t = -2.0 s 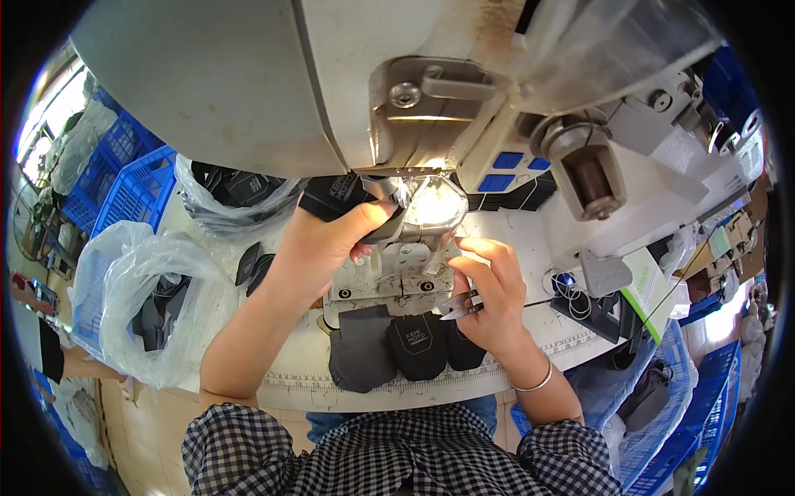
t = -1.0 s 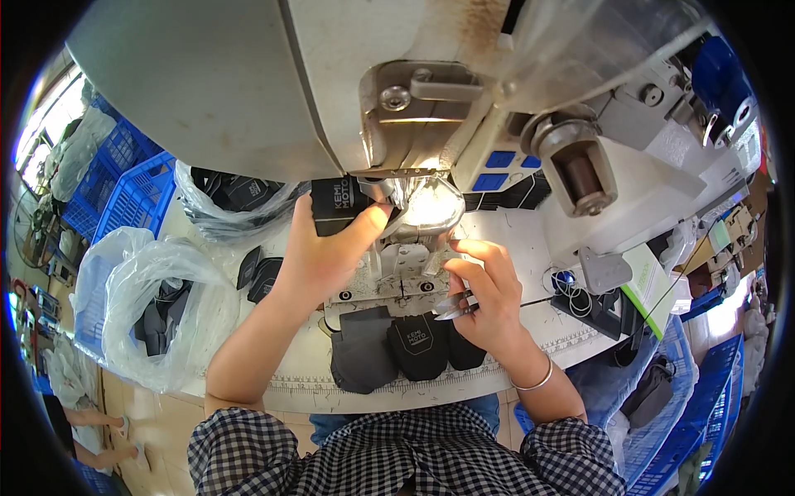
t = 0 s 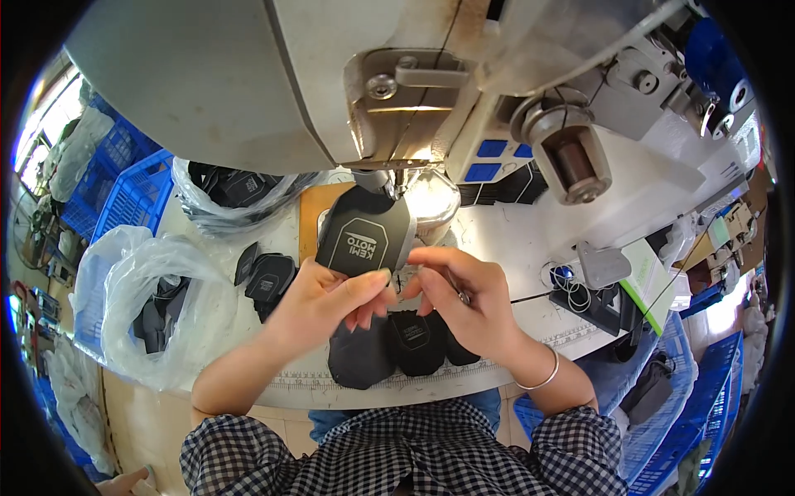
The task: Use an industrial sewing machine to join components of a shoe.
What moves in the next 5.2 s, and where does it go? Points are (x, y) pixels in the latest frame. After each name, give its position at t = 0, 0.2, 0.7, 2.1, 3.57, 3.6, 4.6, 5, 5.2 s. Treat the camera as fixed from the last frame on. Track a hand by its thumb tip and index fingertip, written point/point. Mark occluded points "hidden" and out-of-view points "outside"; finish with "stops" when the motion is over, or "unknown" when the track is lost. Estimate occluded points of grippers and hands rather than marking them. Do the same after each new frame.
black logo shoe tongue: (366, 236) (366, 239) (368, 235) (364, 220) (361, 202) (362, 201) (355, 192) stops
metal thread snips: (457, 289) (447, 258) (443, 256) (439, 285) (468, 267) (468, 267) (591, 258) stops
left hand: (380, 275)/(386, 298) (333, 197)/(352, 208) (380, 227)/(381, 212) (378, 211)/(378, 215) (381, 219)/(377, 211) (380, 218)/(376, 209) (372, 201)/(373, 193) stops
right hand: (423, 286)/(417, 262) (410, 257)/(394, 261) (406, 258)/(398, 273) (413, 282)/(401, 288) (434, 265)/(420, 266) (434, 265)/(419, 266) (591, 260)/(601, 267) stops

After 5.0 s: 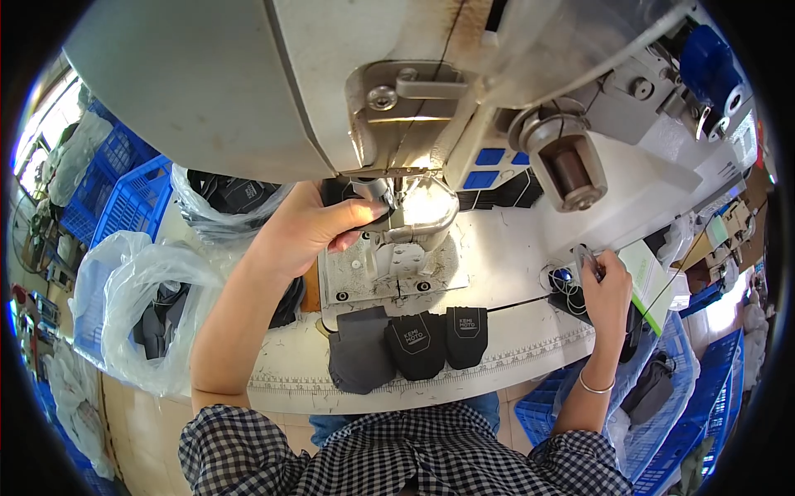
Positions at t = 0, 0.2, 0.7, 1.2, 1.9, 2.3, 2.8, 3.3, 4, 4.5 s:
black logo shoe tongue: (354, 195) (355, 194) (357, 198) (362, 204) (365, 199) (366, 206) (323, 341) (347, 359) (269, 280) (293, 282)
metal thread snips: (590, 263) (590, 263) (603, 280) (567, 294) (557, 300) (553, 305) (468, 331) (422, 332) (479, 323) (462, 347)
left hand: (374, 211)/(372, 204) (375, 208)/(374, 201) (376, 212)/(376, 204) (363, 192)/(364, 204) (356, 188)/(362, 199) (363, 195)/(371, 196) (330, 347)/(329, 349) (368, 368)/(357, 366) (272, 282)/(260, 256) (333, 315)/(320, 273)
right hand: (590, 266)/(599, 270) (590, 265)/(599, 270) (593, 268)/(603, 282) (557, 292)/(566, 290) (546, 296)/(556, 296) (542, 298)/(552, 301) (457, 341)/(460, 314) (415, 343)/(415, 321) (480, 335)/(479, 315) (451, 344)/(446, 313)

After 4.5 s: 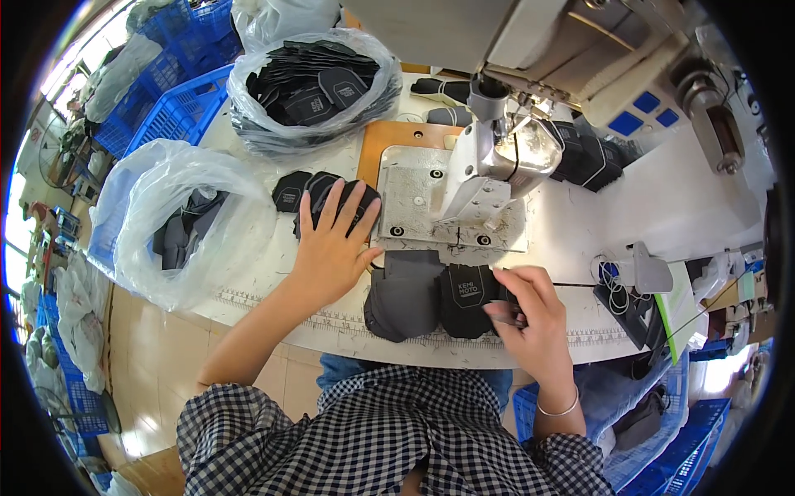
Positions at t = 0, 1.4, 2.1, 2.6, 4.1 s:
metal thread snips: (511, 315) (538, 318) (548, 319) (534, 334) (529, 331)
left hand: (378, 253)/(375, 205) (459, 283)/(482, 263) (465, 277)/(473, 272) (465, 296)/(456, 288) (470, 298)/(462, 290)
right hand: (499, 309)/(504, 275) (497, 316)/(502, 292) (500, 307)/(512, 310) (484, 317)/(503, 318) (485, 318)/(496, 304)

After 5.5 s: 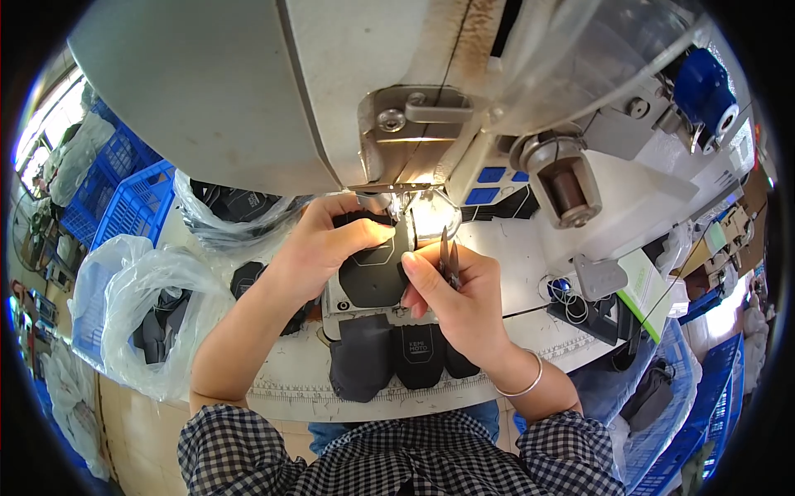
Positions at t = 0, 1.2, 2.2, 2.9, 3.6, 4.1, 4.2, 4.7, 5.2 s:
metal thread snips: (448, 260) (449, 261) (486, 319) (506, 318) (624, 317) (601, 282) (600, 283) (603, 283) (635, 309)
black logo shoe tongue: (371, 260) (370, 251) (369, 250) (369, 237) (369, 235) (369, 239) (369, 239) (367, 246) (369, 246)
left hand: (385, 227)/(388, 225) (386, 240)/(387, 219) (382, 247)/(385, 226) (379, 230)/(382, 224) (378, 227)/(383, 222) (379, 232)/(380, 224) (379, 232)/(380, 225) (380, 237)/(381, 221) (381, 238)/(382, 224)
right hand: (411, 260)/(405, 277) (413, 262)/(404, 272) (461, 318)/(451, 321) (480, 314)/(470, 315) (621, 294)/(618, 293) (597, 280)/(608, 285) (598, 280)/(608, 285) (598, 282)/(609, 284) (625, 289)/(628, 301)

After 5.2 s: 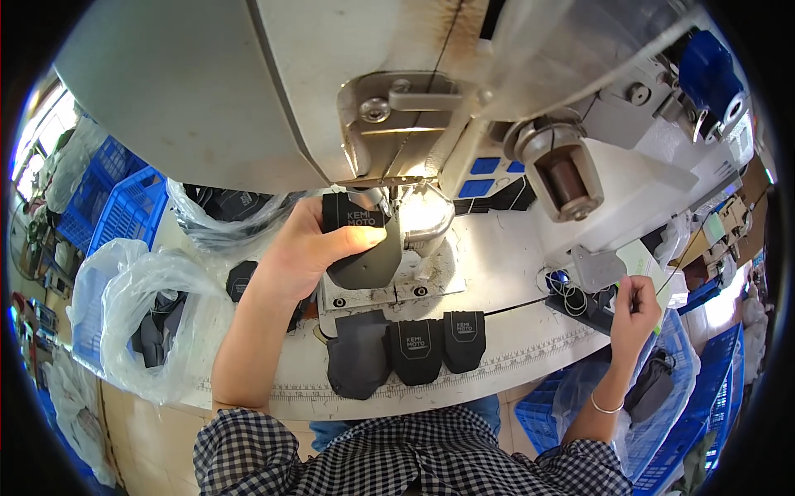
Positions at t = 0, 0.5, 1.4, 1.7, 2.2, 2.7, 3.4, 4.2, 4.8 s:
metal thread snips: (635, 300) (603, 311) (469, 290) (445, 316) (418, 298) (487, 300) (474, 303) stops
black logo shoe tongue: (361, 242) (362, 236) (363, 233) (363, 232) (363, 232) (363, 225) (355, 221) (351, 216) (339, 212)
left hand: (374, 234)/(374, 219) (372, 224)/(372, 218) (367, 231)/(374, 214) (366, 228)/(370, 227) (371, 236)/(376, 229) (376, 224)/(380, 218) (372, 218)/(375, 212) (367, 211)/(371, 202) (365, 212)/(366, 203)
right hand: (625, 280)/(628, 292) (588, 291)/(595, 300) (430, 291)/(441, 295) (439, 265)/(435, 243) (433, 265)/(412, 236) (479, 265)/(476, 252) (469, 271)/(464, 260) stops

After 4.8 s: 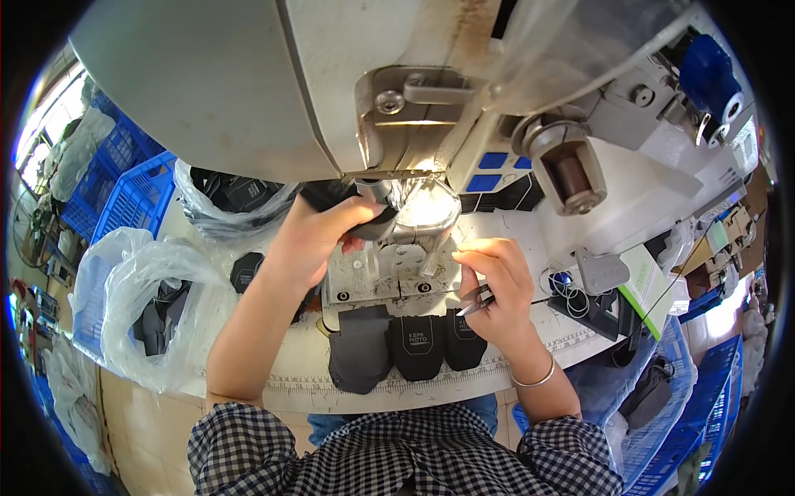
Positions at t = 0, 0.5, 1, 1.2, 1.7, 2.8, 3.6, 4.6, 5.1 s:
metal thread snips: (476, 300) (472, 300) (470, 301) (472, 299) (474, 301) (438, 254) (448, 275) (472, 269) (476, 269)
black logo shoe tongue: (348, 206) (353, 217) (343, 207) (344, 208) (346, 227) (365, 234) (365, 228) stops
left hand: (373, 206)/(374, 198) (378, 224)/(378, 216) (373, 213)/(362, 204) (376, 215)/(367, 204) (386, 224)/(388, 222) (384, 226)/(382, 207) (380, 223)/(377, 199) (387, 229)/(381, 218) (387, 243)/(372, 246)
right hand: (470, 269)/(466, 258) (466, 271)/(462, 260) (466, 270)/(462, 259) (466, 271)/(462, 258) (467, 270)/(464, 258) (401, 259)/(394, 271) (417, 271)/(403, 279) (444, 267)/(429, 272) (446, 267)/(431, 272)

